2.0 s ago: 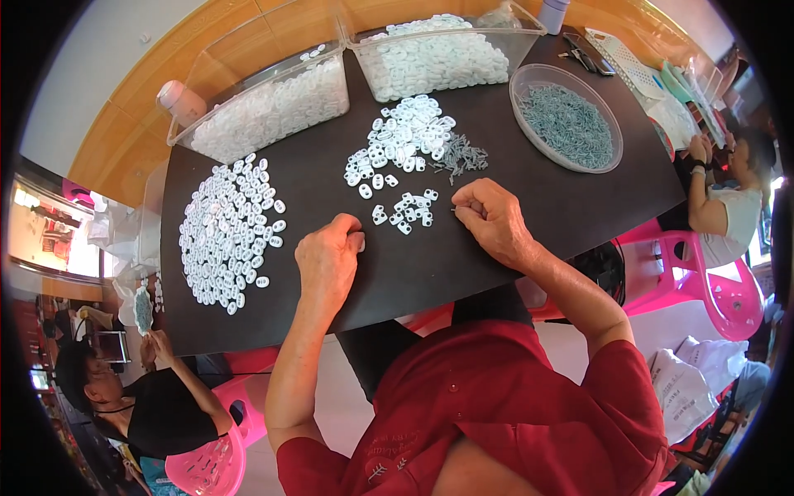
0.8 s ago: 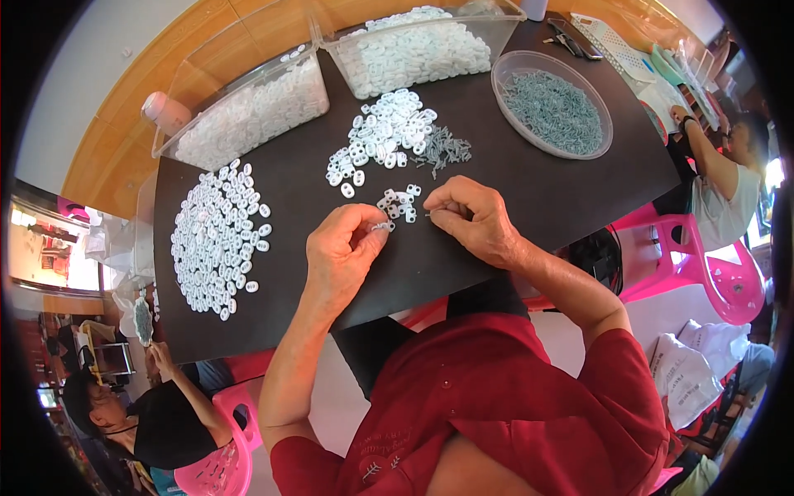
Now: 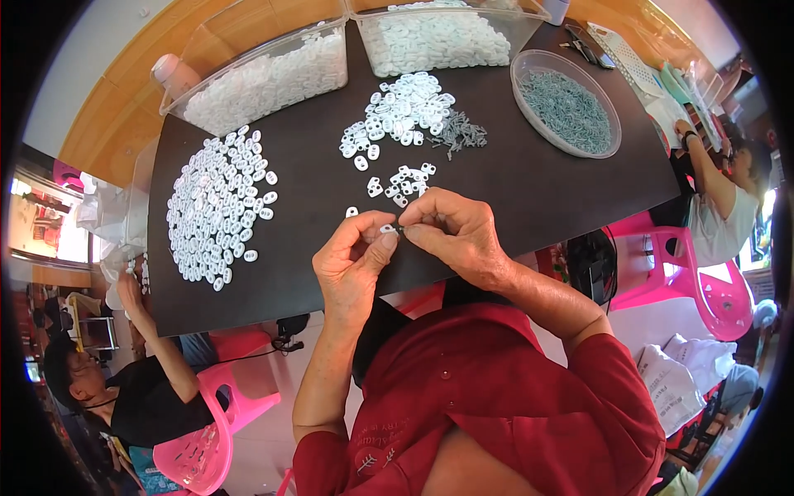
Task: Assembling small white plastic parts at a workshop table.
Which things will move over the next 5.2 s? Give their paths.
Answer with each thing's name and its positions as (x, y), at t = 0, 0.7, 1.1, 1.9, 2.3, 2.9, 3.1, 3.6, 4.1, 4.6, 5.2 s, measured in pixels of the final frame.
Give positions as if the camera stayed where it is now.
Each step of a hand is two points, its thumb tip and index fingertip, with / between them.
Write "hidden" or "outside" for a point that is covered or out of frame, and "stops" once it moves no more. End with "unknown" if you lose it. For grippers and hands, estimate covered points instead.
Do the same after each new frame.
white oval two-hole plastic piece: (387, 229) (389, 242) (391, 246) (386, 243) (379, 241) (380, 245) (378, 243) (381, 244) (374, 244) (345, 246) (353, 244)
small grey plastic pin: (399, 228) (400, 241) (399, 242) hidden hidden hidden hidden hidden hidden (351, 240) (361, 241)
white oval two-hole plastic piece: (352, 213) (352, 213) (352, 213) (352, 213) (352, 213) (352, 213) (352, 213) (352, 213) (352, 213) (352, 218) (374, 218)
left hand: (396, 235)/(389, 218) (397, 245)/(392, 242) (397, 248)/(393, 245) (392, 244)/(391, 241) (382, 241)/(383, 239) (386, 245)/(386, 242) (383, 245)/(383, 240) (385, 247)/(388, 241) (378, 246)/(380, 238) (349, 247)/(345, 232) (358, 247)/(355, 232)
right hand: (412, 229)/(409, 225) (407, 240)/(406, 229) (403, 240)/(402, 232) (400, 238)/(401, 235) (396, 239)/(398, 235) (392, 241)/(395, 238) (395, 240)/(397, 238) (395, 241)/(398, 241) (386, 241)/(389, 241) (373, 210)/(351, 208) (384, 224)/(369, 210)

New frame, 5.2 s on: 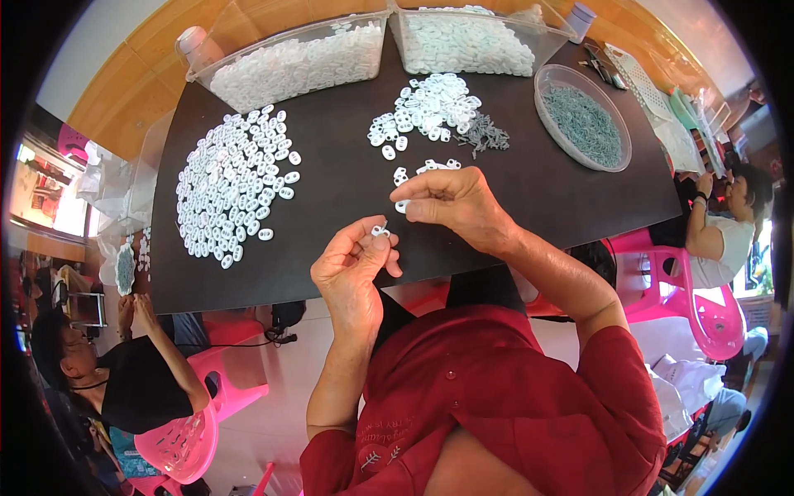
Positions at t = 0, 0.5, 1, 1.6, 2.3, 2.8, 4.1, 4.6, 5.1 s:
white oval two-hole plastic piece: (377, 231) (397, 231) (406, 233) (403, 232) (405, 237) (404, 240) (403, 237) (410, 238) (413, 240)
small grey plastic pin: (386, 228) (406, 230) (414, 232) (414, 232) (414, 230) (411, 233) stops
white oval two-hole plastic piece: (402, 206) (422, 216) (428, 218) (418, 226) (426, 215) (416, 222) (408, 230) stops
left hand: (383, 233)/(380, 218) (404, 234)/(402, 220) (412, 237)/(410, 223) (409, 234)/(407, 220) (413, 240)/(409, 223) (411, 241)/(407, 228) (409, 237)/(402, 216) (403, 237)/(402, 217) (399, 234)/(400, 217)
right hand: (411, 213)/(396, 199) (428, 214)/(416, 210) (433, 217)/(422, 210) (429, 221)/(420, 218) (436, 211)/(427, 205) (426, 220)/(419, 211) (421, 229)/(413, 223) (417, 245)/(410, 221) (419, 249)/(416, 222)

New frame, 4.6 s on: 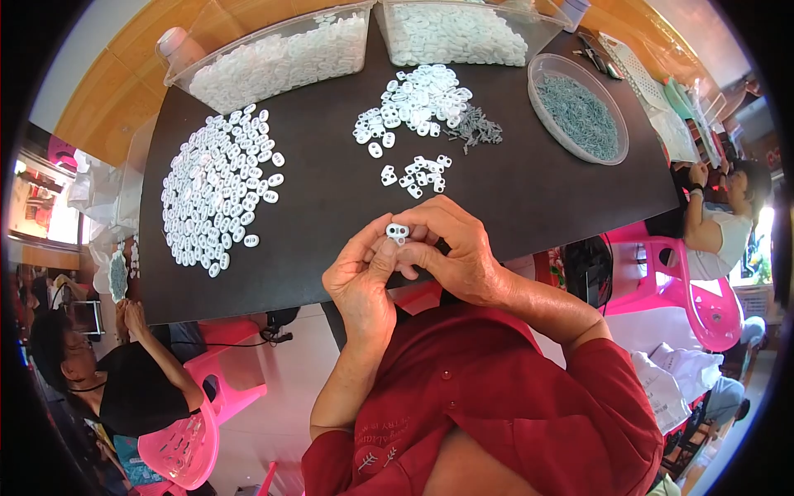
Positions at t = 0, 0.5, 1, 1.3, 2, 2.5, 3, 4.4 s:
white oval two-hole plastic piece: (399, 241) (402, 243) (403, 246) (401, 250) (397, 248) (398, 248) (397, 255) (398, 256)
small grey plastic pin: (393, 231) (396, 231) (397, 236) (393, 239) (389, 239) (389, 239) (388, 247) hidden
white oval two-hole plastic piece: (397, 231) (400, 233) (402, 236) (397, 239) (394, 239) (394, 239) (393, 247) (395, 250)
left hand: (392, 240)/(390, 218) (387, 237)/(388, 218) (388, 241)/(391, 225) (382, 245)/(384, 232) (376, 244)/(382, 235) (377, 247)/(382, 228) (375, 257)/(381, 241) (380, 254)/(390, 241)
right hand: (407, 248)/(399, 223) (409, 251)/(405, 224) (409, 251)/(409, 228) (403, 256)/(405, 232) (397, 251)/(402, 230) (400, 252)/(404, 230) (396, 262)/(400, 233) (399, 260)/(401, 238)

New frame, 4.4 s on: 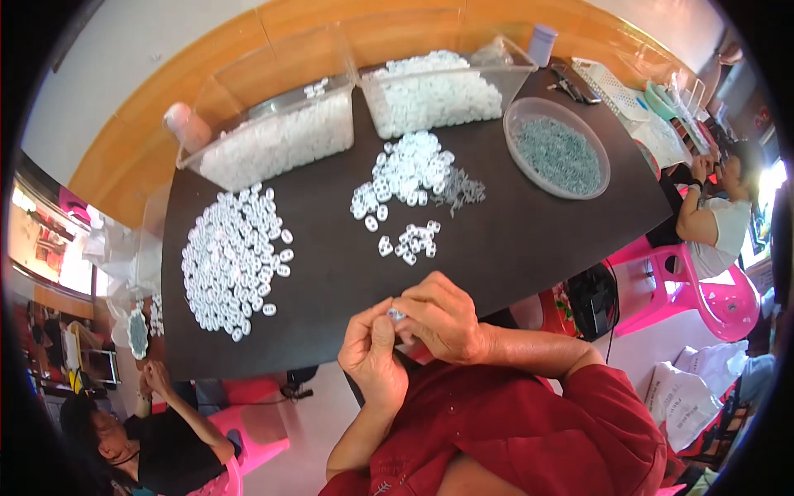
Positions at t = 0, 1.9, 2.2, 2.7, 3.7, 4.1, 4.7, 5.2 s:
white oval two-hole plastic piece: hidden hidden hidden (386, 280) hidden hidden (417, 297) (422, 298)
small grey plastic pin: hidden hidden hidden hidden hidden hidden (331, 239) (362, 255)
left hand: (382, 318)/(391, 306) (371, 210)/(363, 206) (369, 211)/(364, 209) (390, 281)/(387, 276) (422, 295)/(419, 286) (421, 297)/(418, 288) stops
right hand: (401, 321)/(398, 303) (458, 287)/(460, 280) (460, 285)/(459, 279) (462, 222)/(459, 215) (456, 218)/(459, 215) (464, 215)/(468, 215) (406, 229)/(402, 223) (336, 242)/(338, 240)

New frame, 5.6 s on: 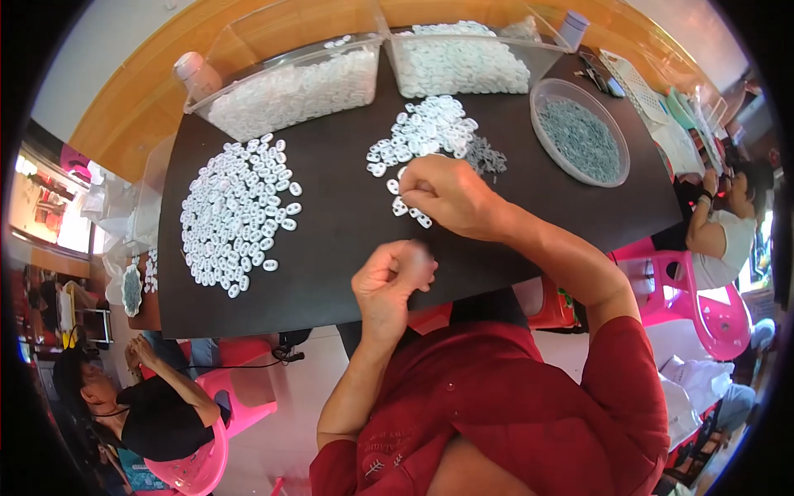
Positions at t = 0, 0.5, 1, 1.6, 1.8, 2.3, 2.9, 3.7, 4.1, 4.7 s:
small grey plastic pin: (407, 230) (449, 256) (446, 262) (441, 263) (442, 263) (440, 261) (439, 259) (431, 256) hidden hidden
left hand: (424, 257)/(423, 250) (436, 258)/(435, 244) (439, 265)/(439, 254) (435, 269)/(436, 255) (433, 268)/(435, 253) (436, 266)/(438, 251) (430, 262)/(429, 244) (431, 263)/(424, 245) (429, 264)/(428, 261) (420, 256)/(419, 254)
right hand: (407, 198)/(410, 193) (457, 256)/(455, 243) (451, 262)/(448, 247) (445, 265)/(441, 252) (447, 260)/(443, 248) (449, 263)/(441, 245) (453, 253)/(445, 242) (443, 256)/(445, 254) (437, 258)/(438, 258) (423, 169)/(408, 164)

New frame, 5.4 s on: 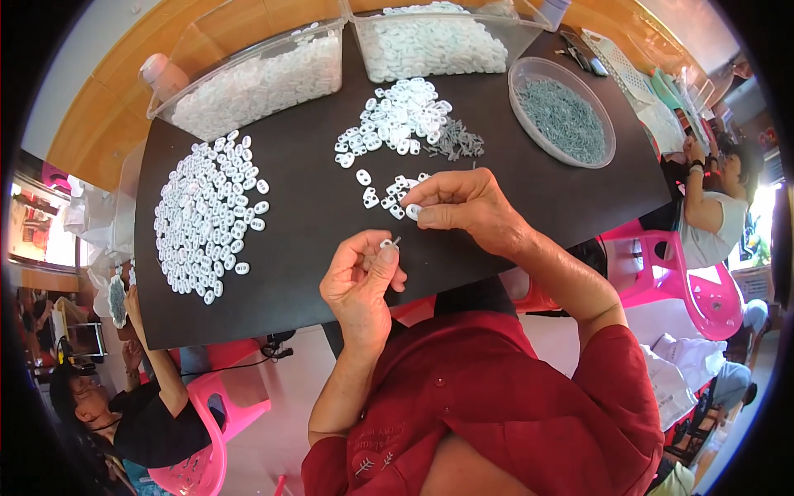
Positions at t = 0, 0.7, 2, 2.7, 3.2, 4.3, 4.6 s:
white oval two-hole plastic piece: (387, 244) (386, 254) (383, 253) (388, 252) (391, 250) (391, 261) (389, 262)
small grey plastic pin: (397, 239) (394, 248) (387, 245) (386, 247) (381, 241) (384, 252) (380, 254)
white oval two-hole plastic piece: (413, 212) (395, 236) (389, 246) (387, 247) (386, 242) (388, 252) (385, 254)
left hand: (391, 246)/(388, 239) (391, 254)/(387, 247) (389, 254)/(374, 235) (387, 252)/(376, 233) (375, 244)/(373, 229) (372, 260)/(375, 243) (368, 263)/(376, 250)
right hand: (422, 216)/(408, 204) (407, 238)/(395, 229) (401, 246)/(388, 236) (400, 245)/(389, 239) (398, 263)/(390, 238) (394, 270)/(398, 245) (391, 270)/(395, 245)

